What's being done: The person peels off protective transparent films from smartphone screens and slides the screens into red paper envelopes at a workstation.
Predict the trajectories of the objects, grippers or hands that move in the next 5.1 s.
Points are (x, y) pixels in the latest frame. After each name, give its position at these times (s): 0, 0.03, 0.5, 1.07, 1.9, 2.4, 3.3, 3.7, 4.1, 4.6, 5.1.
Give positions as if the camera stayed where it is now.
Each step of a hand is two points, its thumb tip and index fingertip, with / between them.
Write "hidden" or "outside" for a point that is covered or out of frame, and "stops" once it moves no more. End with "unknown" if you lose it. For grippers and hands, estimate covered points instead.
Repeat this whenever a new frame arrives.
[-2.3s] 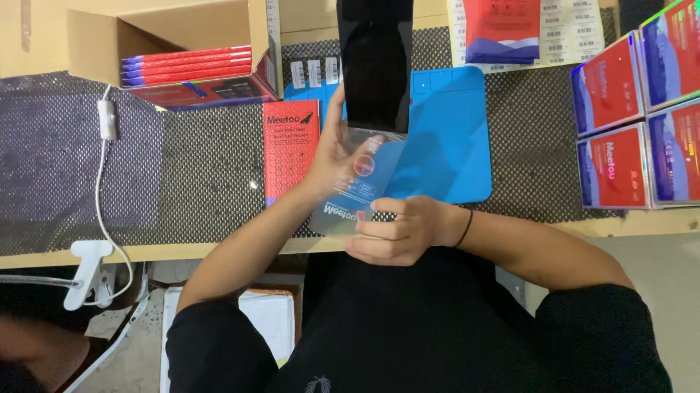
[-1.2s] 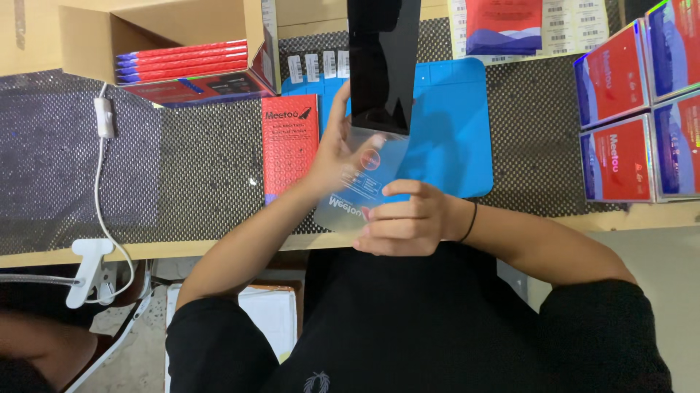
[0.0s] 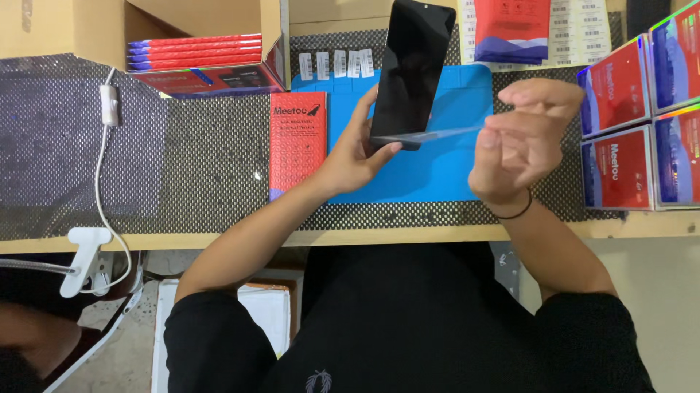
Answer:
black phone screen with orange flex cable: (411, 72) (413, 75) (425, 84) (424, 94) (379, 58) (419, 86) (408, 100) (412, 104) stops
clear printed protective film: (432, 134) (432, 133) (441, 108) (435, 99) (379, 58) (419, 86) (404, 109) (411, 108) stops
left hand: (399, 145)/(382, 84) (400, 146)/(384, 85) (404, 155)/(397, 94) (405, 157)/(401, 99) (381, 124)/(360, 68) (396, 147)/(393, 98) (395, 138)/(381, 118) (398, 141)/(395, 115) stops
right hand: (488, 128)/(488, 122) (490, 122)/(492, 118) (510, 68)/(507, 63) (500, 52)/(496, 51) (393, 118)/(386, 112) (483, 44)/(488, 12) (457, 74)/(457, 79) (472, 64)/(471, 68) (472, 59)/(473, 60) (472, 52)/(471, 55) (469, 50)/(468, 53)

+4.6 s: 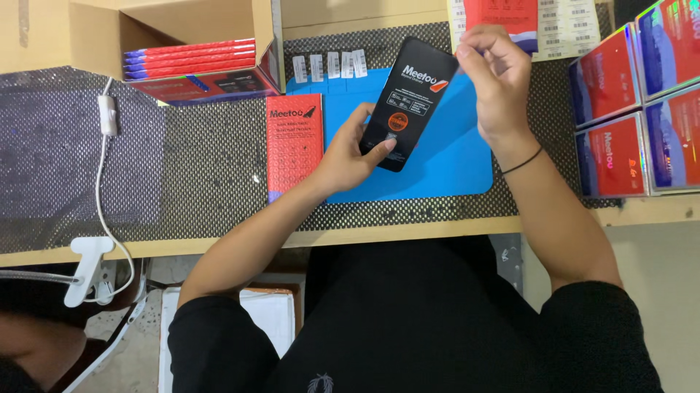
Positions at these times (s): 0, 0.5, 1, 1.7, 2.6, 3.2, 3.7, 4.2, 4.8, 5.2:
black phone screen with orange flex cable: (409, 104) (409, 105) (398, 95) (403, 99) (419, 113) (428, 121) (383, 68) (406, 62) (408, 61) (404, 64)
left hand: (395, 141)/(391, 116) (396, 142)/(392, 118) (388, 132)/(382, 109) (395, 138)/(385, 115) (395, 151)/(400, 123) (378, 131)/(402, 140) (369, 114)/(372, 91) (399, 147)/(402, 141) (380, 137)/(406, 145) (394, 148)/(405, 139)
right hand: (462, 47)/(461, 51) (459, 46)/(458, 49) (470, 45)/(470, 45) (428, 62)/(416, 63) (434, 75)/(452, 55) (447, 97)/(459, 84) (392, 113)/(388, 89) (422, 87)/(407, 75) (425, 83)/(416, 85) (419, 87)/(408, 80)

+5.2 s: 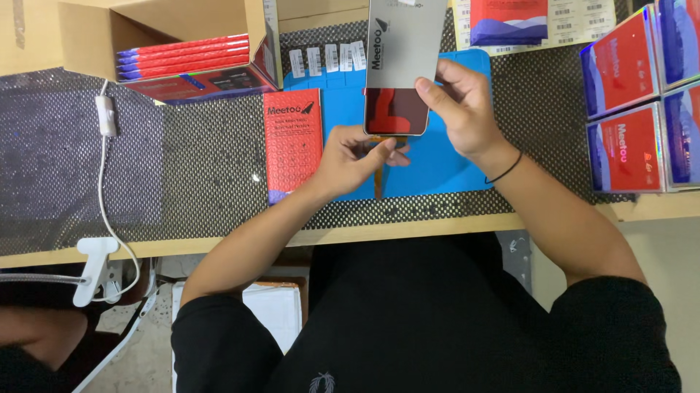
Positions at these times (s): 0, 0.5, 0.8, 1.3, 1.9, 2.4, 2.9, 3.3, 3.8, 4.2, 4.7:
black phone screen with orange flex cable: (402, 57) (410, 54) (448, 32) (463, 26) (424, 42) (427, 40) (377, 75) (351, 80) (317, 66) (335, 73) (352, 83)
small white barcode sticker: (358, 56) (358, 56) (358, 56) (358, 56) (358, 56) (358, 56) hidden hidden hidden hidden (393, 67)
left hand: (394, 145)/(405, 135) (393, 138)/(402, 140) (409, 157)/(425, 132) (421, 183)/(424, 141) (412, 180)/(418, 154) (386, 193)/(372, 135) (362, 110)/(356, 89) (365, 108)/(351, 80) (334, 87)/(303, 58) (346, 94)/(323, 65) (367, 108)/(342, 78)
right hand: (419, 81)/(407, 73) (425, 77)/(429, 94) (472, 41)/(454, 41) (489, 21)/(496, 54) (444, 50)/(443, 71) (446, 50)/(435, 57) (402, 102)/(401, 107) (394, 102)/(387, 86) (376, 84)/(371, 50) (360, 76)/(355, 38) (403, 61)/(408, 63)

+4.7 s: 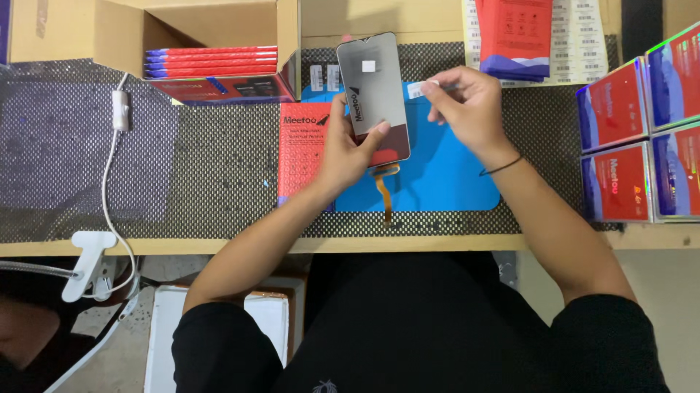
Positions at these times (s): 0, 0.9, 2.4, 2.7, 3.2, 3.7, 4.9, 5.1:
black phone screen with orange flex cable: (374, 100) (404, 113) (435, 95) (447, 81) (478, 59) (446, 74) hidden hidden
red Meetoo paper envelope: (305, 155) (305, 155) (308, 154) (323, 159) (367, 154) (362, 146) (379, 136) (385, 142)
small white barcode sticker: (417, 90) (408, 117) (436, 85) (451, 72) (487, 50) (453, 78) hidden hidden
left hand: (386, 125)/(365, 95) (408, 145)/(397, 114) (356, 128)/(296, 105) (366, 146)/(323, 100) (418, 161)/(388, 108) (412, 156)/(381, 103) (360, 110)/(367, 89) (360, 122)/(370, 108)
right hand: (423, 85)/(427, 87) (405, 111)/(433, 107) (449, 77)/(478, 36) (465, 68)/(500, 33) (500, 51)/(549, 23) (462, 74)/(505, 45) (412, 119)/(413, 90) (419, 115)/(421, 91)

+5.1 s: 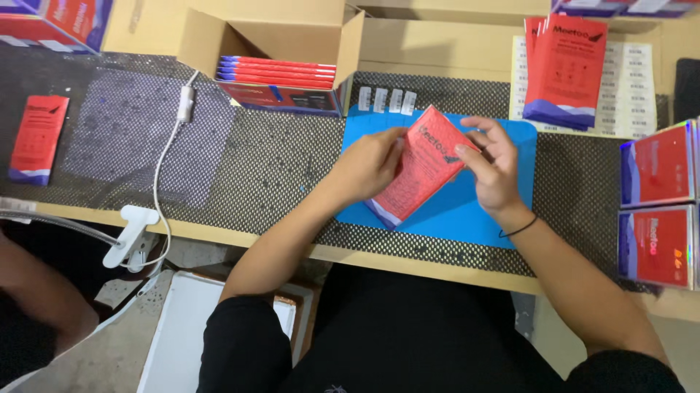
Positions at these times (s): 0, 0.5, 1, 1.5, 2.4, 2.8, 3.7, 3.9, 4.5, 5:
red Meetoo paper envelope: (421, 167) (379, 123) (274, 64) (276, 60) (282, 58) stops
red Meetoo paper envelope: (567, 71) (567, 71) (567, 71) (567, 71) (567, 71) (567, 71) (576, 84) (572, 79) (415, 130) (415, 145)
left hand: (403, 144)/(414, 133) (339, 105)/(357, 100) (245, 75)/(257, 55) (264, 51)/(270, 42) (343, 84)/(346, 76) (439, 176)/(435, 173) (442, 180)/(442, 174) (443, 181)/(443, 174) (377, 121)/(429, 115) (437, 186)/(413, 100)
right hand: (460, 146)/(464, 124) (481, 137)/(494, 106) (472, 143)/(483, 118) (470, 143)/(479, 118) (456, 147)/(461, 131) (453, 161)/(446, 150) (538, 115)/(528, 94) (529, 109)/(519, 90) (422, 185)/(406, 184) (465, 194)/(463, 156)

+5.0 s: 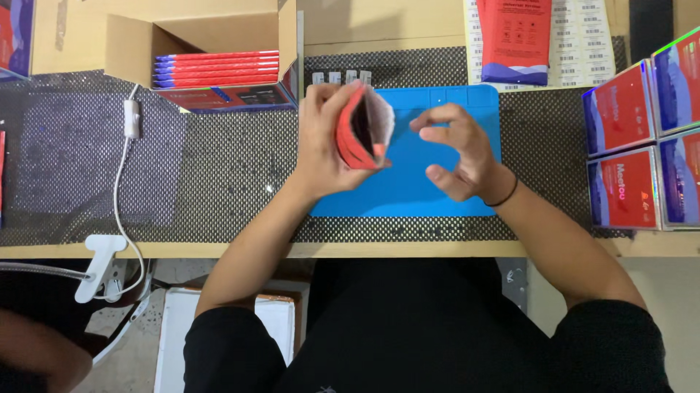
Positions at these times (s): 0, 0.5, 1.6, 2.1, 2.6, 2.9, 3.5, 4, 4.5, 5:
red Meetoo paper envelope: (359, 129) (356, 125) (311, 160) (300, 161) (307, 162) stops
black phone screen with orange flex cable: (362, 123) hidden (448, 77) (445, 80) (439, 120) (430, 136) (429, 130) (420, 119) (404, 91) (404, 94)
clear printed protective film: hidden hidden (448, 77) (445, 80) (439, 120) (430, 136) (430, 130) (420, 124) (435, 122) (459, 130)
left hand: (397, 166)/(355, 80) (384, 138)/(394, 93) (361, 143)/(295, 128) (347, 134)/(282, 128) (401, 147)/(385, 118) (417, 176)/(416, 147) (429, 188)/(418, 136) (425, 175)/(409, 134) (410, 157)/(380, 108) (410, 160)/(377, 103)
right hand: (428, 170)/(419, 131) (405, 139)/(409, 129) (516, 50)/(490, 58) (511, 52)/(490, 58) (481, 61)/(490, 95) (458, 76)/(461, 106) (466, 74)/(462, 67) (445, 101)/(444, 100) (506, 97)/(497, 101) (537, 87)/(533, 85)

